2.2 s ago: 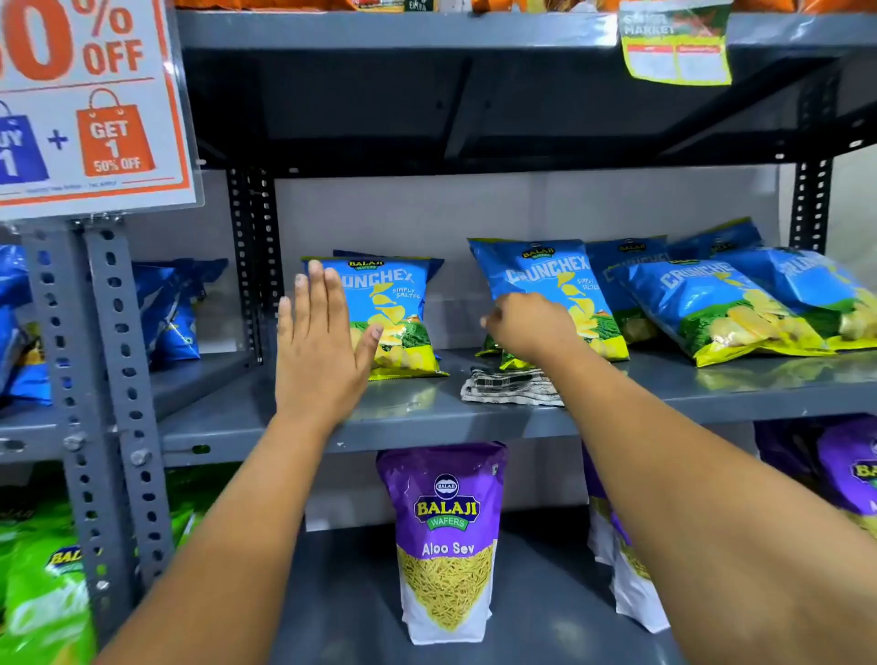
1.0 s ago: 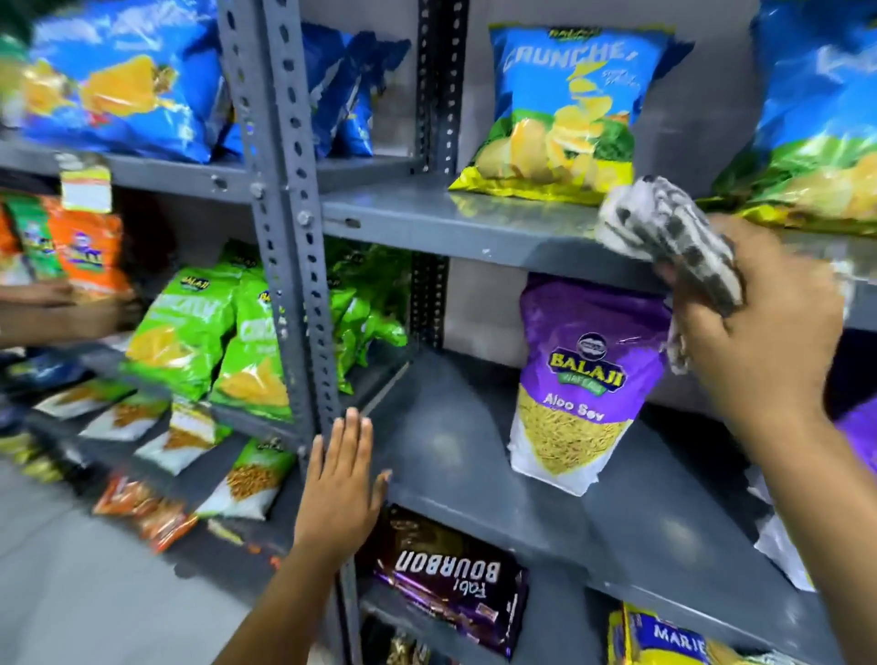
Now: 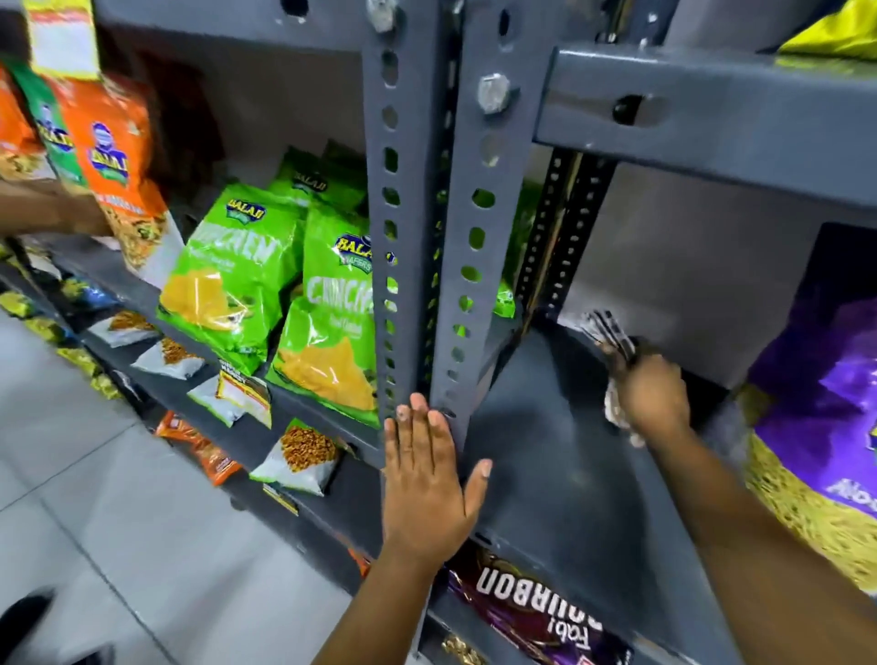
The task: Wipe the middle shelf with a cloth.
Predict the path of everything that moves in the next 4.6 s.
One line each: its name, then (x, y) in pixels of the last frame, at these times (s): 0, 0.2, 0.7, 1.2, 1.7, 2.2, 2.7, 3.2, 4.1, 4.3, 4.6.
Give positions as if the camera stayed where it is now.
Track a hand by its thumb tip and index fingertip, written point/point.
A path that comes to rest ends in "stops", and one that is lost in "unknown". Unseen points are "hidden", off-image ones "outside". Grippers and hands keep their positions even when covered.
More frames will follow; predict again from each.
black and white checked cloth: (614, 359) (602, 379) (599, 397) (596, 434) (536, 442) (623, 575) (639, 604) outside outside outside outside
left hand: (483, 454)/(427, 399) (480, 457)/(427, 400) (478, 460)/(428, 401) (477, 464)/(426, 401) (474, 467)/(429, 400) (485, 472)/(433, 403) (589, 546)/(526, 455) (612, 564)/(572, 489) (714, 562)/(655, 496) stops
right hand: (611, 353)/(622, 363) (595, 393)/(607, 375) (593, 402)/(592, 383) (582, 425)/(570, 404) (525, 444)/(511, 422) (616, 562)/(589, 521) (629, 603)/(599, 547) outside outside outside outside

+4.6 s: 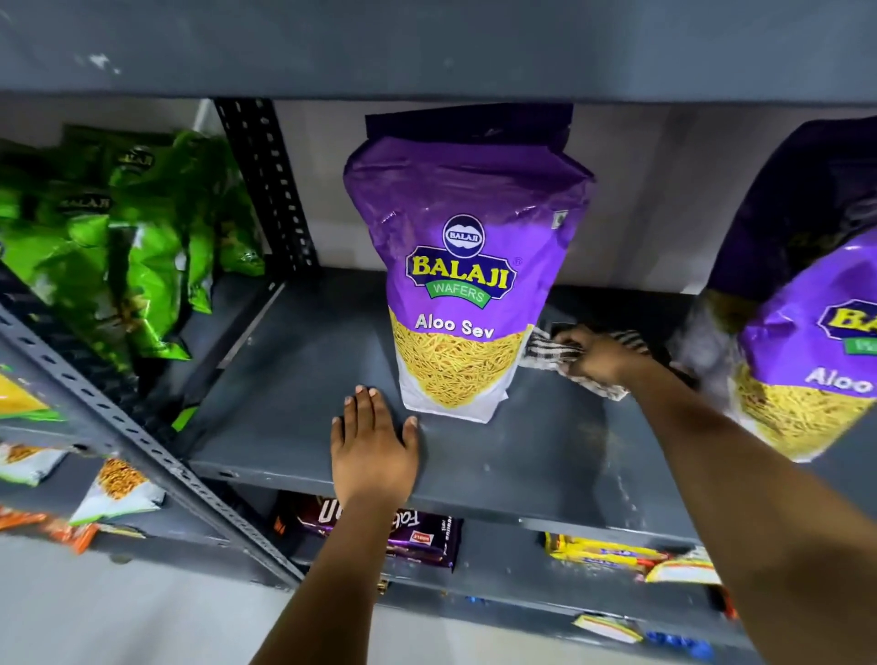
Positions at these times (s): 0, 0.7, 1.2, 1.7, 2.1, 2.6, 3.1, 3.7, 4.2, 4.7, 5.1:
black and white checked cloth: (575, 357) (612, 410) (595, 424) (547, 492) (587, 493) (762, 580) (625, 512) (578, 506) (796, 542) (833, 542) (843, 542)
purple Balaji Aloo Sev bag: (815, 350) (815, 350) (815, 350) (815, 350) (815, 350) (815, 350) (815, 350) (815, 350) (815, 350) (815, 350) (841, 323)
left hand: (407, 412)/(367, 380) (408, 415)/(367, 383) (413, 416)/(366, 380) (415, 417)/(370, 382) (415, 418)/(379, 381) (415, 418)/(378, 382) (414, 418)/(376, 386) (415, 434)/(375, 410) (667, 455)/(619, 413) (815, 464)/(691, 391) outside/(827, 352)
right hand: (562, 370)/(553, 342) (619, 412)/(587, 378) (588, 443)/(586, 411) (488, 465)/(507, 427) (540, 450)/(563, 416) (751, 557)/(756, 517) (609, 511)/(607, 446) (562, 483)/(562, 445) (780, 557)/(774, 517) (823, 574)/(797, 528) (832, 582)/(800, 532)

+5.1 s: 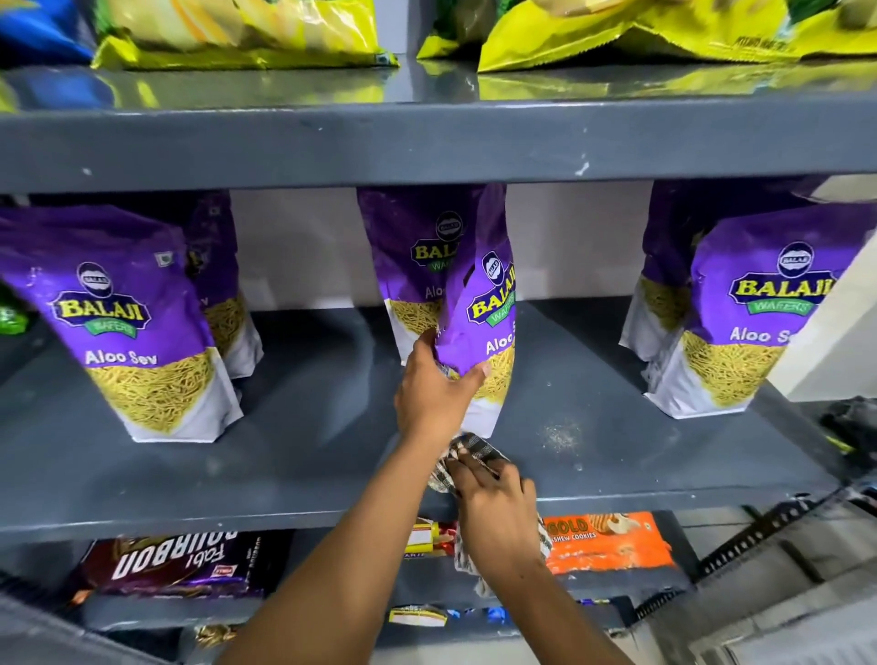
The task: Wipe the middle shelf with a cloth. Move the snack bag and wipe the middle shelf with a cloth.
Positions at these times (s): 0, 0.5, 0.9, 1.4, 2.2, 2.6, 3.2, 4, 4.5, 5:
black and white checked cloth: (480, 487) (395, 448) (405, 477) (441, 487) (552, 340) (554, 397) (561, 402) (491, 450) (589, 481) (688, 491)
purple Balaji Aloo Sev bag: (482, 315) (477, 313) (477, 314) (448, 315) stops
left hand: (490, 365)/(442, 339) (460, 348)/(448, 332) (451, 345)/(439, 327) (404, 325)/(410, 310) (385, 450)/(359, 457) (384, 448)/(354, 413) stops
right hand: (469, 521)/(451, 486) (365, 409)/(368, 391) (381, 502)/(401, 490) (433, 501)/(407, 471) (540, 357)/(531, 330) (566, 411)/(534, 394) (525, 414)/(517, 381) (477, 468)/(439, 446) (579, 495)/(561, 452) (681, 504)/(686, 482)

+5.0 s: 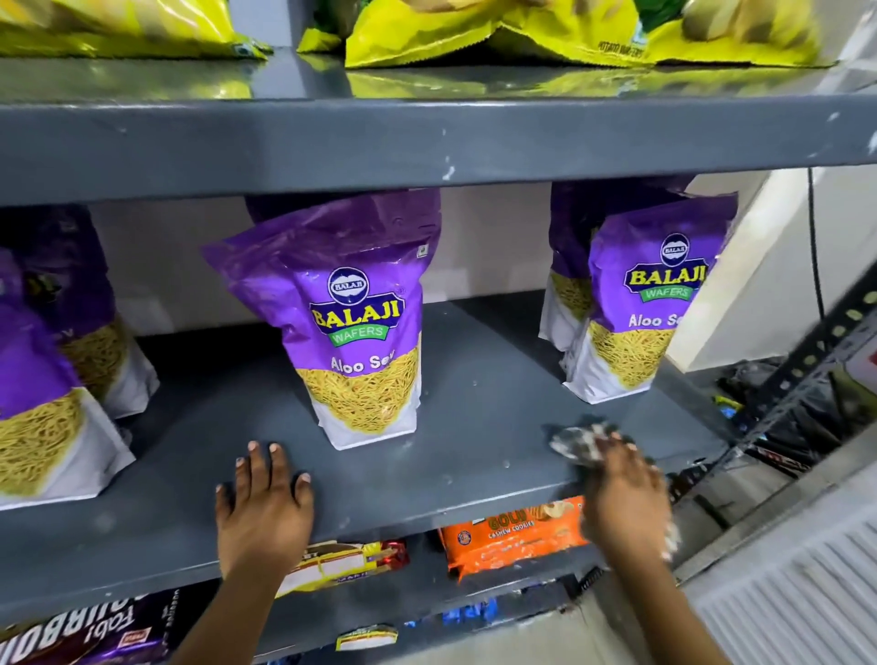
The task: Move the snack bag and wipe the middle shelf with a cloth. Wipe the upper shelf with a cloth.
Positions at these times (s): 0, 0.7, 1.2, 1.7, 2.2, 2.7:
black and white checked cloth: (606, 473) (431, 494) (133, 554) outside outside hidden
left hand: (298, 472)/(271, 444) (208, 538)/(211, 478) outside outside outside outside
right hand: (599, 487)/(604, 464) (362, 511)/(383, 488) (46, 612)/(78, 542) outside outside unknown

